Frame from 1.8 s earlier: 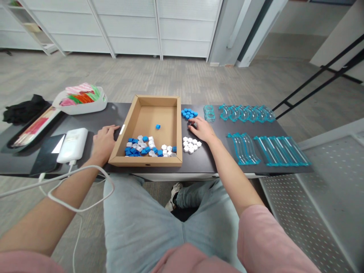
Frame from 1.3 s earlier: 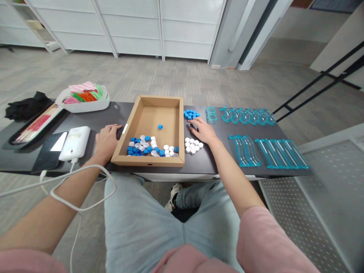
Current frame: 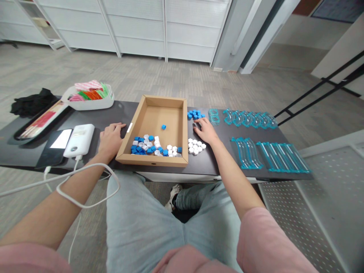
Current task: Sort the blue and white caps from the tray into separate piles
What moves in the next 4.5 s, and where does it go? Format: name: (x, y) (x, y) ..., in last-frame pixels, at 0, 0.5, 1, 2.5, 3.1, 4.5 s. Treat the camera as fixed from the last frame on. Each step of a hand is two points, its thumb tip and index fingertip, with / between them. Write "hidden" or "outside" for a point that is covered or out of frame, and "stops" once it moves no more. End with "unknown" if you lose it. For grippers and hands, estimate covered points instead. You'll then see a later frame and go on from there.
blue cap: (164, 127) (164, 127) (164, 127) (191, 122) hidden hidden
right hand: (194, 128)/(192, 123) (191, 125)/(186, 121) (174, 121)/(172, 117) (192, 126)/(188, 124) (192, 125)/(189, 125) (202, 136)/(206, 136)

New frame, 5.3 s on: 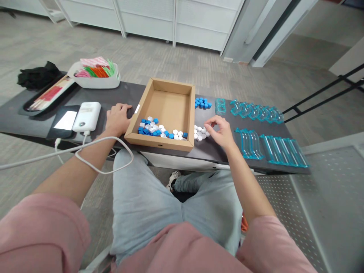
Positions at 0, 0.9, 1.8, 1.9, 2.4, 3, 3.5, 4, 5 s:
white cap: (175, 132) (215, 112) (209, 129) (209, 129) hidden hidden hidden hidden hidden
white cap: (180, 133) (180, 133) (180, 133) (180, 133) hidden hidden (177, 127) (221, 122) (210, 133)
right hand: (201, 124)/(202, 125) (213, 115)/(211, 113) (201, 137)/(203, 124) (203, 133)/(205, 123) (178, 130)/(178, 129) (179, 132)/(176, 134) (179, 130)/(173, 130) (217, 123)/(219, 122) (208, 139)/(210, 130)

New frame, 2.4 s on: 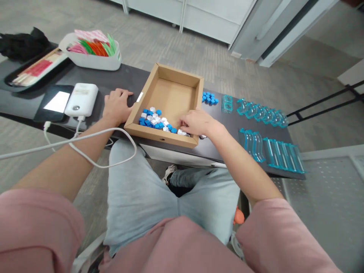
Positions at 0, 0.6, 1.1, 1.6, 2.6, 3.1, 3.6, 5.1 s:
white cap: hidden hidden (181, 122) (227, 121) (214, 132) hidden hidden hidden
blue cap: (189, 132) (189, 132) (189, 132) (189, 132) (189, 132) (189, 132) hidden (200, 105)
right hand: (182, 125)/(181, 124) (181, 128)/(179, 129) (183, 126)/(176, 125) (223, 122)/(225, 121) (212, 138)/(214, 129) (189, 125)/(187, 120) (184, 130)/(182, 128) (200, 109)/(197, 106)

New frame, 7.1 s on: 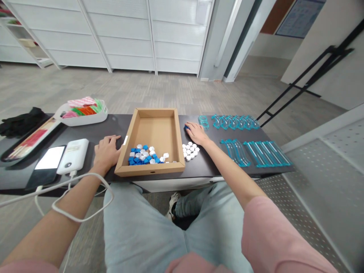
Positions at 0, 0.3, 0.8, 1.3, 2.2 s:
pile of white caps: (191, 151) (191, 151) (190, 155) (189, 154) (207, 154)
right hand: (187, 129)/(184, 124) (187, 144)/(183, 138) (188, 159)/(184, 149) (183, 157)/(181, 149) (186, 135)/(189, 125)

